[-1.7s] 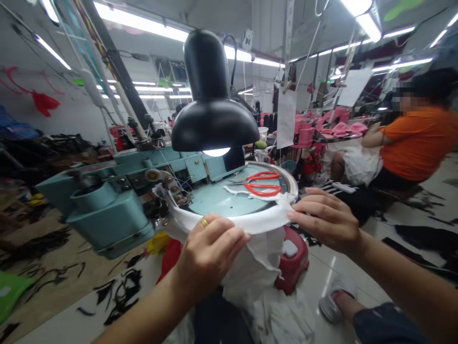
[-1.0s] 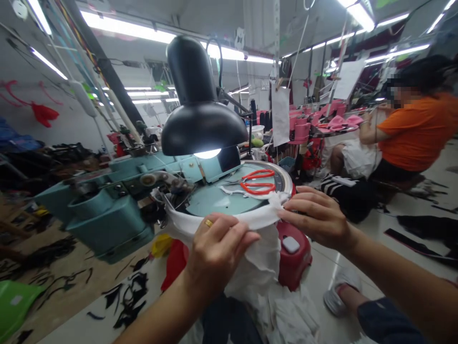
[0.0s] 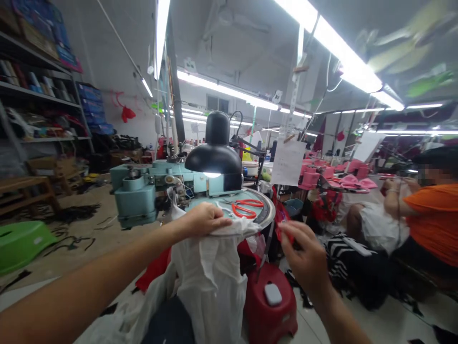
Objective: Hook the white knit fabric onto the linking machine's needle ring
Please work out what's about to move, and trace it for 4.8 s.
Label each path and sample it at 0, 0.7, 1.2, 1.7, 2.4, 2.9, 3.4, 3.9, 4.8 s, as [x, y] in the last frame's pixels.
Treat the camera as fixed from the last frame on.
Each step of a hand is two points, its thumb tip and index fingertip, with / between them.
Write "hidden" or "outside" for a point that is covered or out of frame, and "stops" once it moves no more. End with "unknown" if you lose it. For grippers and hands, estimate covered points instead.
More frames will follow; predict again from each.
white knit fabric: [213, 266] [211, 259] [212, 260] [211, 256] [207, 247] [201, 253] [205, 247] stops
left hand: [233, 218]/[213, 226] [237, 226]/[227, 224] [233, 218]/[231, 213] [242, 222]/[243, 222] [250, 226]/[254, 219] [255, 227]/[254, 228] [257, 223]/[254, 226] stops
right hand: [278, 237]/[271, 228] [265, 213]/[261, 214] [256, 227]/[254, 228] [252, 230]/[259, 221] [256, 222]/[254, 220] [243, 240]/[242, 240] [236, 240]/[235, 244] [241, 240]/[249, 230] [239, 240]/[237, 244]

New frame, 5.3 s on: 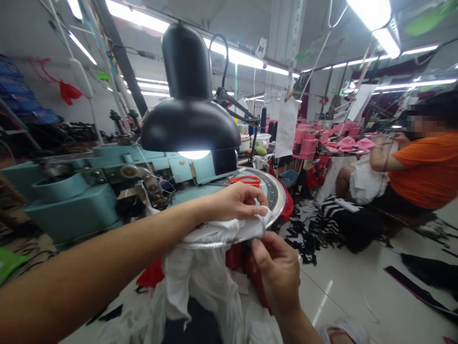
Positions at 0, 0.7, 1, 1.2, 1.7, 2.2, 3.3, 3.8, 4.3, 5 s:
white knit fabric: [203, 261] [200, 259] [197, 259] [199, 260] [204, 259] [206, 257] [209, 253] [212, 254] [216, 255] [216, 256]
left hand: [273, 215]/[264, 215] [264, 220]/[254, 214] [270, 219]/[259, 219] [272, 219]/[260, 219] [274, 217]/[261, 218] [273, 216]/[261, 218] [276, 215]/[263, 215] [271, 218]/[260, 219] [273, 216]/[265, 217] [274, 218]/[267, 217]
right hand: [252, 240]/[250, 248] [258, 238]/[255, 234] [248, 239]/[247, 247] [249, 240]/[252, 249] [254, 237]/[254, 246] [256, 235]/[257, 246] [262, 230]/[262, 238] [266, 228]/[269, 218] [268, 229]/[267, 227] [266, 230]/[264, 236]

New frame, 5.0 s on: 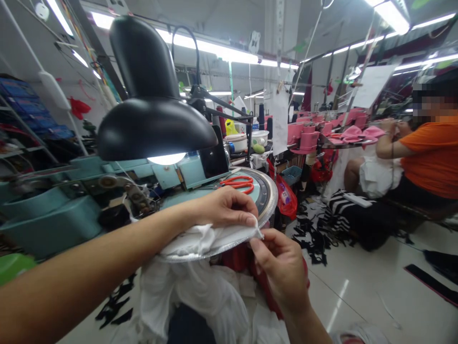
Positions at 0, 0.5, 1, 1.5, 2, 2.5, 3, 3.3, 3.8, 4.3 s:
right hand: [251, 239]/[250, 244] [250, 238]/[251, 242] [253, 237]/[252, 241] [254, 234]/[254, 240] [254, 234]/[253, 239] [256, 232]/[253, 240] [256, 232]/[255, 238] [257, 232]/[254, 237] [260, 229]/[258, 239] [261, 228]/[259, 237]

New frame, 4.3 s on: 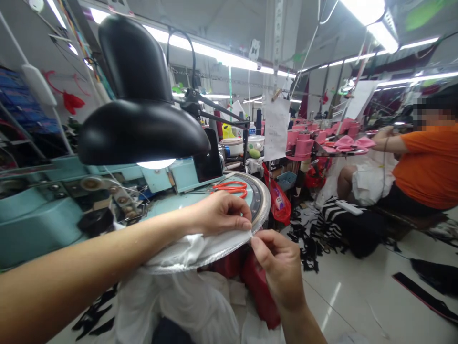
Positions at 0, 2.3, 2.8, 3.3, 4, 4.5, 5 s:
white knit fabric: [182, 281] [177, 292] [200, 278] outside [163, 328] [158, 314] [149, 333]
right hand: [253, 238]/[250, 248] [226, 280]/[240, 287] unknown

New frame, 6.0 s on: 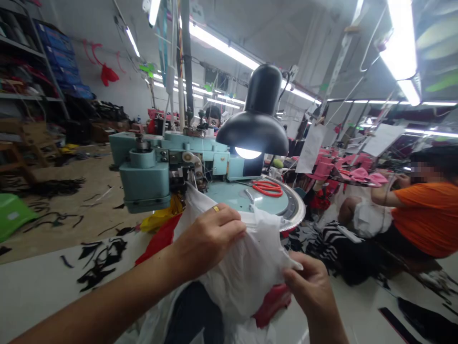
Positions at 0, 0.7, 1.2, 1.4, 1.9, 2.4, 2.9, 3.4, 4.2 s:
white knit fabric: [242, 260] [245, 258] [254, 262] [256, 260] [261, 257] [266, 254] [264, 251] [266, 249] [256, 242]
left hand: [241, 230]/[247, 234] [251, 232]/[253, 231] [253, 233]/[259, 232] [253, 236]/[262, 230] [261, 236]/[268, 231] [268, 230]/[275, 226] [265, 230]/[275, 226] [271, 223]/[278, 215] [285, 216]/[279, 217]
right hand: [273, 266]/[273, 270] [276, 234]/[280, 239] [284, 253]/[275, 258] [282, 243]/[281, 243] [285, 236]/[275, 240] [287, 238]/[284, 239] [285, 235]/[273, 239] [282, 233]/[273, 235] [277, 237]/[269, 245]

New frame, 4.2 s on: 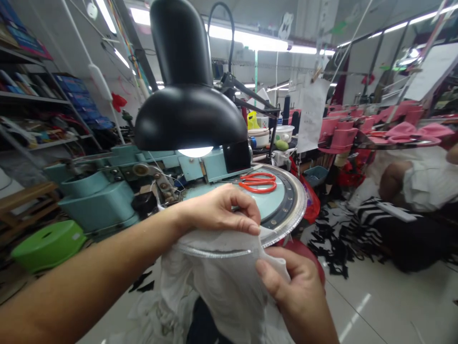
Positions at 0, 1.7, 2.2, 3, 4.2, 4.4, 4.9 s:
white knit fabric: [218, 277] [237, 251] [237, 247] [234, 282] [222, 274] stops
left hand: [261, 233]/[256, 233] [252, 253]/[254, 257] [234, 253]/[249, 258] [252, 246]/[250, 249] [263, 235]/[255, 235] [261, 234]/[255, 236] [259, 232]/[253, 232]

